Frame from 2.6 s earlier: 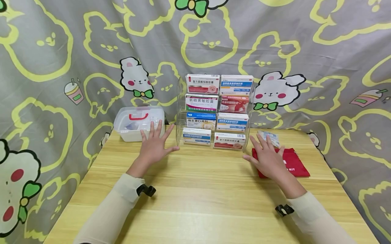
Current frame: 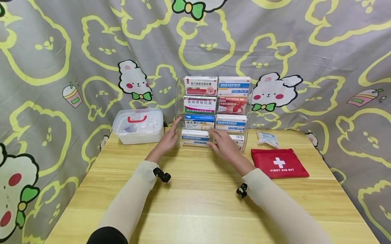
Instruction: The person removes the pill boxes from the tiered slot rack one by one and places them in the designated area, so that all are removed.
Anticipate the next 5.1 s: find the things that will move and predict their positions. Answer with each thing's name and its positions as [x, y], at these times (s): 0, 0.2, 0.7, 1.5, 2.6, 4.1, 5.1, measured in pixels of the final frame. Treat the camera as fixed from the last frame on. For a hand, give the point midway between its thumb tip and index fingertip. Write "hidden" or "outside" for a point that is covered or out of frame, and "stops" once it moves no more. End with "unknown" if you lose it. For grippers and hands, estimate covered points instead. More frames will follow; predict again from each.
white and blue pill box with yellow stripe: [195, 138] [195, 138] [195, 138] [196, 139] [199, 135] [200, 141] [198, 162]
right hand: [208, 137] [207, 136] [206, 134] [206, 134] [210, 132] [213, 137] [210, 154]

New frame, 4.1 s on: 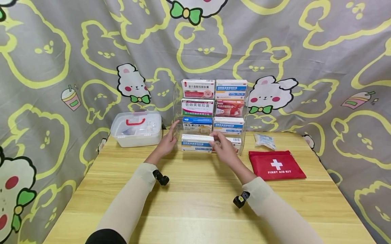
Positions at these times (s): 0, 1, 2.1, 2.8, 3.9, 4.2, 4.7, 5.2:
white and blue pill box with yellow stripe: [197, 143] [196, 164] [195, 168] [195, 169] [194, 160] stops
right hand: [210, 139] [208, 156] [203, 164] [202, 168] [201, 164] stops

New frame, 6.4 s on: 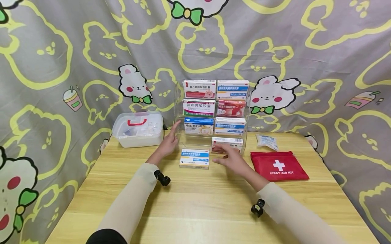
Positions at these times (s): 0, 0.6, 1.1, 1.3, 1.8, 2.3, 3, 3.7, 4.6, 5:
right hand: [213, 153] [224, 142] [227, 140] [227, 140] [227, 141] [224, 141] [224, 140] [225, 135] [227, 136] [227, 146]

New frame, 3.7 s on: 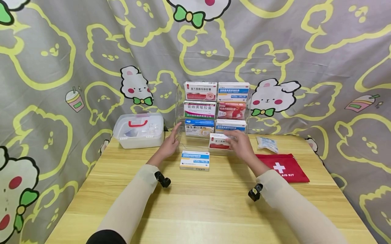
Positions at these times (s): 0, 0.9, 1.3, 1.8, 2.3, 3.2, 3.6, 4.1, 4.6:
white and red pill box: [224, 142] [225, 144] [226, 154] [227, 163] [227, 164] [226, 166] stops
right hand: [225, 136] [228, 138] [228, 147] [228, 155] [225, 159] [226, 164] [226, 164] [226, 165] [229, 174]

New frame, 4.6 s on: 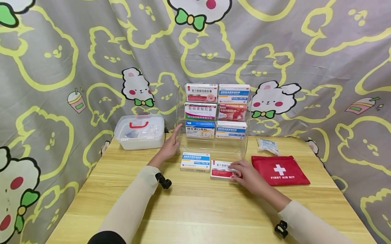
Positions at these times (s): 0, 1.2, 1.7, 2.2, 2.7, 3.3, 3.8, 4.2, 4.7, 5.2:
right hand: [230, 175] [231, 173] [231, 170] [230, 170] [230, 171] [230, 167] [226, 158] [221, 147] [215, 134] [210, 125]

